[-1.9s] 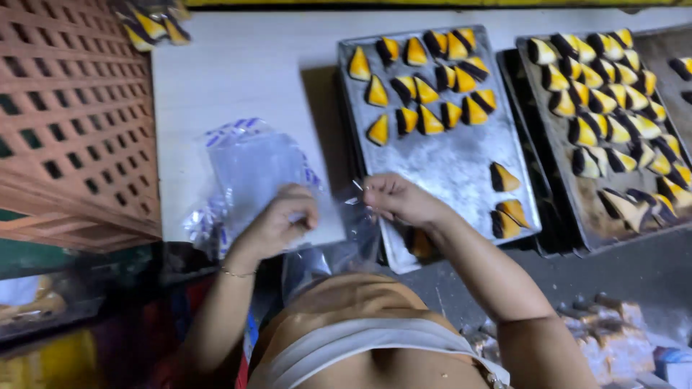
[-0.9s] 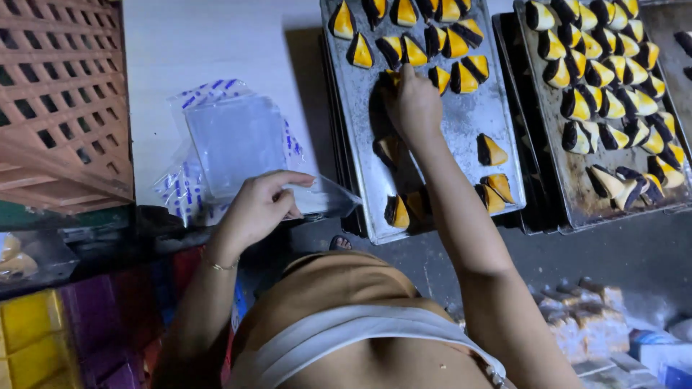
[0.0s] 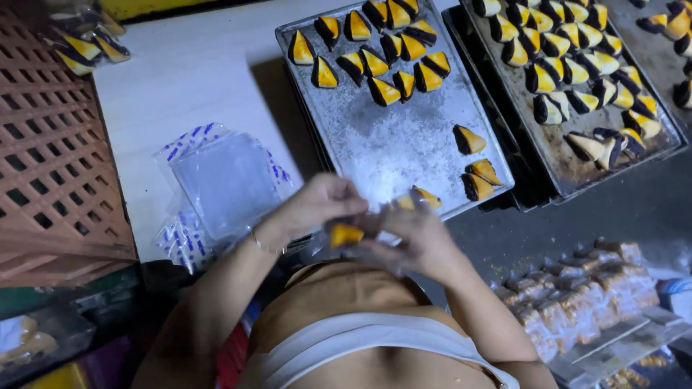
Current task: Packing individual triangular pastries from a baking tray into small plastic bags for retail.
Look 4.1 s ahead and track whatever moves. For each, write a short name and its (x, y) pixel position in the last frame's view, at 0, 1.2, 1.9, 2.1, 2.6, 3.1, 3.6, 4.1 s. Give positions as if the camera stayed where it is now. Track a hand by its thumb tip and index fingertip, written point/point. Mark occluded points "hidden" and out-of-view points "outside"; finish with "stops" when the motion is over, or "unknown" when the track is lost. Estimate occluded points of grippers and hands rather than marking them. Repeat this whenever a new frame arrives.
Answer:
clear plastic bag: (357, 232) (288, 202) (267, 177) (253, 204) (284, 226) (304, 197) (193, 177) (70, 27)
triangular pastry: (346, 234) (282, 226) (274, 204) (268, 227) (295, 247) (328, 215) (227, 188) hidden
triangular pastry: (384, 92) (374, 130) hidden hidden hidden hidden hidden hidden
triangular pastry: (404, 84) (383, 118) (239, 172) (224, 195) (251, 219) (288, 186) (161, 172) hidden
triangular pastry: (323, 73) (323, 73) (323, 73) (335, 94) (339, 103) hidden hidden hidden
triangular pastry: (351, 66) (351, 66) (351, 66) (351, 66) (355, 90) (318, 188) hidden hidden
left hand: (361, 191)/(359, 179) (271, 191)/(273, 190) (242, 167)/(255, 166) (228, 188)/(239, 185) (255, 223)/(276, 213) (299, 190)/(292, 182) (151, 167)/(165, 151) (230, 216)/(228, 200)
right hand: (363, 241)/(358, 228) (387, 127)/(386, 109) (292, 129)/(291, 123) (333, 86)/(339, 78) (350, 93)/(348, 84) (325, 194)/(324, 171) (209, 149)/(217, 118) (90, 37)/(84, 38)

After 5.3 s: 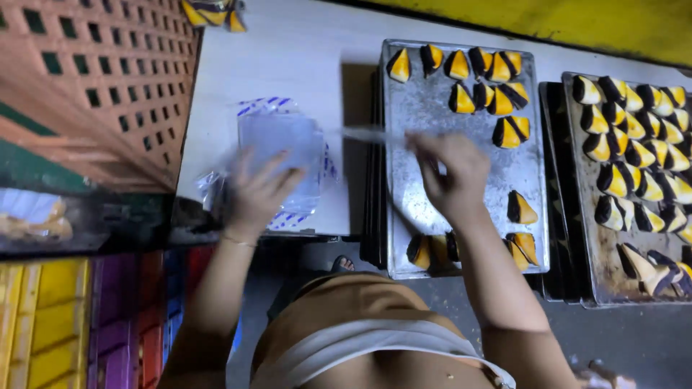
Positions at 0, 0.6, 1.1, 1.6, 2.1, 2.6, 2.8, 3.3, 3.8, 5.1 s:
clear plastic bag: (373, 136) (380, 216) (313, 174) (331, 179) (369, 161) (403, 260) (342, 196) (350, 182) (350, 182) (357, 211)
triangular pastry: (399, 66) (399, 66) (395, 64) (404, 103) hidden hidden hidden hidden hidden hidden
triangular pastry: (431, 58) (431, 58) (431, 58) (423, 68) (397, 157) (367, 261) (315, 214) (322, 189) (320, 204) (338, 236)
triangular pastry: (419, 251) (419, 251) (419, 251) (419, 251) (419, 251) (419, 251) (419, 251) (419, 251) (419, 251) (332, 185)
triangular pastry: hidden hidden hidden hidden hidden (480, 257) (466, 251) (489, 160) (489, 160) (485, 168)
left hand: (292, 171)/(294, 167) (351, 216)/(358, 202) (295, 161)/(315, 157) (305, 174)/(326, 156) (405, 192)/(418, 173) (382, 227)/(382, 222) (325, 182)/(323, 184) (334, 161)/(336, 162) (324, 169)/(330, 174) (346, 196)/(348, 192)
right hand: (406, 148)/(401, 139) (365, 153)/(368, 166) (393, 78)/(402, 50) (408, 80)/(421, 64) (376, 199)/(373, 194) (397, 273)/(400, 261) (431, 256)/(460, 225) (446, 191)/(446, 184) (467, 200)/(467, 175) (490, 176)/(492, 161)

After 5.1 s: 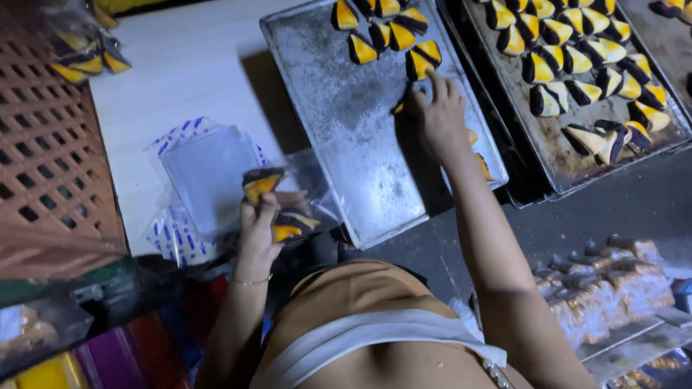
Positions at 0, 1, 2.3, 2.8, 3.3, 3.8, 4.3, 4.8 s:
clear plastic bag: (292, 200) (287, 193) (218, 175) (67, 49) (86, 64) stops
clear plastic bag: hidden hidden hidden hidden hidden (310, 208) (350, 198) (320, 200)
triangular pastry: (287, 230) (275, 223) (233, 200) hidden hidden hidden hidden hidden
triangular pastry: (460, 126) (460, 126) (460, 126) (460, 126) (460, 126) (460, 126) (469, 110) (409, 151)
triangular pastry: (468, 170) (468, 170) (468, 170) (468, 170) (468, 170) (468, 170) (468, 170) (458, 186)
triangular pastry: (261, 185) (257, 176) (182, 179) hidden hidden hidden hidden hidden
triangular pastry: (409, 105) (404, 140) hidden hidden hidden hidden hidden hidden
left hand: (272, 191)/(279, 185) (266, 179)/(268, 179) (185, 168)/(197, 159) (208, 193)/(202, 180) (188, 168)/(184, 159) (274, 171)/(279, 169) (321, 191)/(341, 185) (290, 197)/(316, 184)
right hand: (416, 111)/(413, 96) (444, 148)/(447, 133) (248, 166)/(255, 130) (94, 54)/(103, 56) (115, 74)/(107, 38) (305, 184)/(302, 188) (462, 128)/(452, 100) (436, 183)/(457, 173)

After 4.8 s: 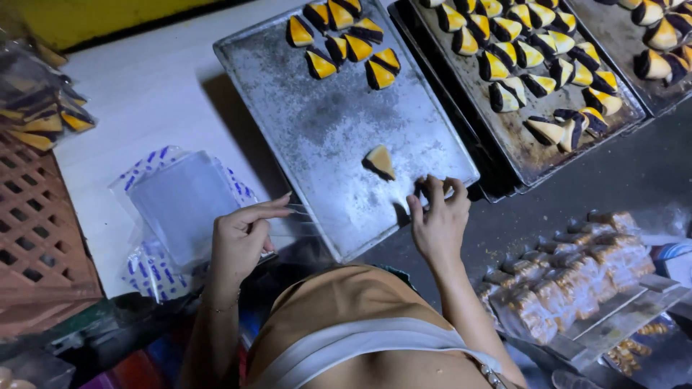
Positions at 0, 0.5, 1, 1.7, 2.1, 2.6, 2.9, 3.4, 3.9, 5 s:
clear plastic bag: (294, 225) (325, 220) (336, 199) (321, 247) (259, 231) (227, 206) (232, 181) (306, 212) (240, 213) (214, 184)
triangular pastry: (320, 65) (320, 65) (320, 65) (320, 65) (302, 59) (318, 94) (310, 84) hidden hidden hidden
triangular pastry: (337, 49) (337, 49) (337, 49) (337, 49) (337, 49) (346, 44) (315, 85) (279, 196) (198, 228) (142, 186)
triangular pastry: (358, 49) (358, 49) (358, 49) (358, 49) (358, 49) (358, 49) (358, 49) (358, 49) (358, 49) (286, 106)
triangular pastry: (369, 30) (369, 30) (369, 30) (369, 30) (369, 30) (369, 30) (369, 30) (369, 30) (369, 30) (280, 91)
triangular pastry: (432, 190) (383, 160) (359, 203) (317, 277) (248, 270) (208, 243) (219, 213) (316, 237) (251, 246) (208, 220)
left hand: (263, 225)/(289, 210) (281, 203)/(307, 194) (381, 216)/(393, 214) (314, 234)/(316, 232) (226, 234)/(229, 237) (186, 206)/(191, 205) (192, 179)/(199, 181) (305, 185)/(301, 186) (218, 223)/(226, 208) (154, 182)/(182, 176)
right hand: (410, 191)/(430, 178) (375, 171)/(371, 147) (364, 217)/(358, 214) (323, 285)/(323, 275) (300, 73)/(294, 48) (334, 48)/(340, 36) (311, 100)/(305, 84) (291, 199)/(286, 191) (309, 102)/(320, 75) (292, 99)/(283, 75)

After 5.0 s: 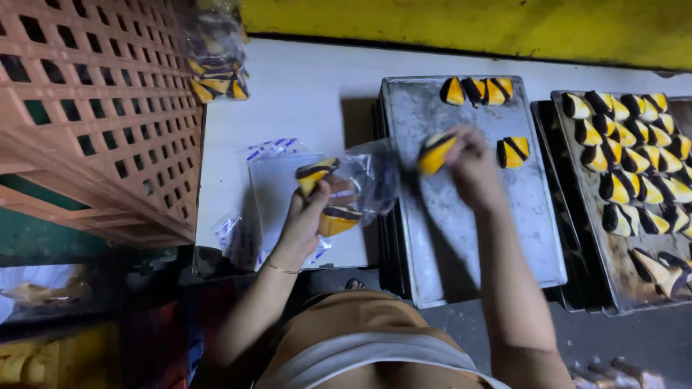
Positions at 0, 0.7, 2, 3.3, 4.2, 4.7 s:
clear plastic bag: (344, 192) (266, 153) (216, 87) stops
clear plastic bag: hidden hidden (297, 206) (293, 219) (388, 244) (434, 252)
triangular pastry: (453, 92) (453, 92) (453, 92) (435, 144) (444, 161) hidden
triangular pastry: (315, 176) (200, 144) hidden hidden hidden hidden
triangular pastry: (337, 223) (257, 169) hidden hidden hidden hidden
triangular pastry: (508, 155) (508, 155) (508, 155) (508, 155) (487, 161) hidden
left hand: (327, 177)/(339, 179) (215, 136)/(226, 133) (298, 218)/(295, 212) (282, 211)/(299, 210) (358, 228)/(382, 227) (462, 238)/(471, 227)
right hand: (449, 153)/(448, 131) (272, 139)/(292, 115) (312, 222)/(296, 189) (435, 156)/(443, 122) (473, 168)/(494, 155) (439, 250)/(437, 247)

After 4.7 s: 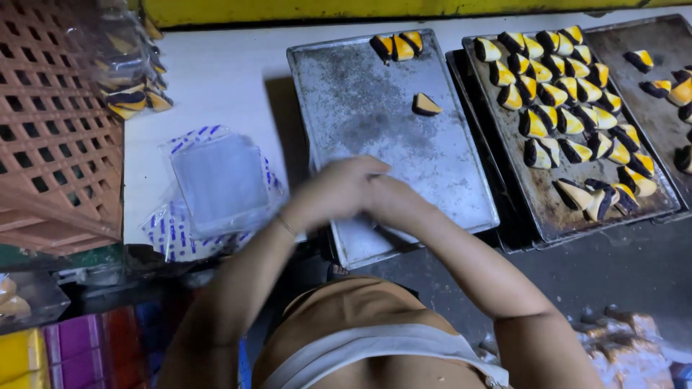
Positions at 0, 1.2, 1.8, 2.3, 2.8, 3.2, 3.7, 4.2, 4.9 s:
clear plastic bag: (351, 205) (247, 198) (279, 201) (293, 209) (352, 219) (268, 184) (255, 195) (282, 194) (228, 189)
triangular pastry: hidden (237, 224) (268, 218) (289, 229) (355, 246) (269, 214) (251, 225) (293, 221) (247, 211)
triangular pastry: (426, 105) (426, 105) (420, 98) (383, 145) (334, 208) (236, 174) (223, 185) (258, 182) (205, 195)
triangular pastry: (383, 46) (371, 105) (382, 154) (376, 150) hidden hidden hidden hidden hidden
triangular pastry: (402, 48) (387, 94) (371, 113) (371, 113) (371, 113) (356, 116) (369, 143) (378, 135) hidden
triangular pastry: (413, 41) (399, 89) (391, 110) (391, 110) (391, 110) (388, 109) (385, 109) (388, 126) hidden
left hand: (372, 185)/(381, 173) (241, 191)/(241, 193) (267, 183)/(270, 183) (282, 195)/(288, 189) (359, 211)/(343, 191) (248, 169)/(249, 171) (223, 179)/(236, 180) (271, 174)/(273, 173) (207, 187)/(202, 155)
right hand: (360, 204)/(357, 201) (366, 111)/(370, 88) (412, 117)/(409, 105) (381, 161)/(382, 147) (352, 207)/(341, 194) (351, 120)/(361, 102) (393, 119)/(382, 103) (381, 150)/(390, 124) (283, 172)/(303, 151)

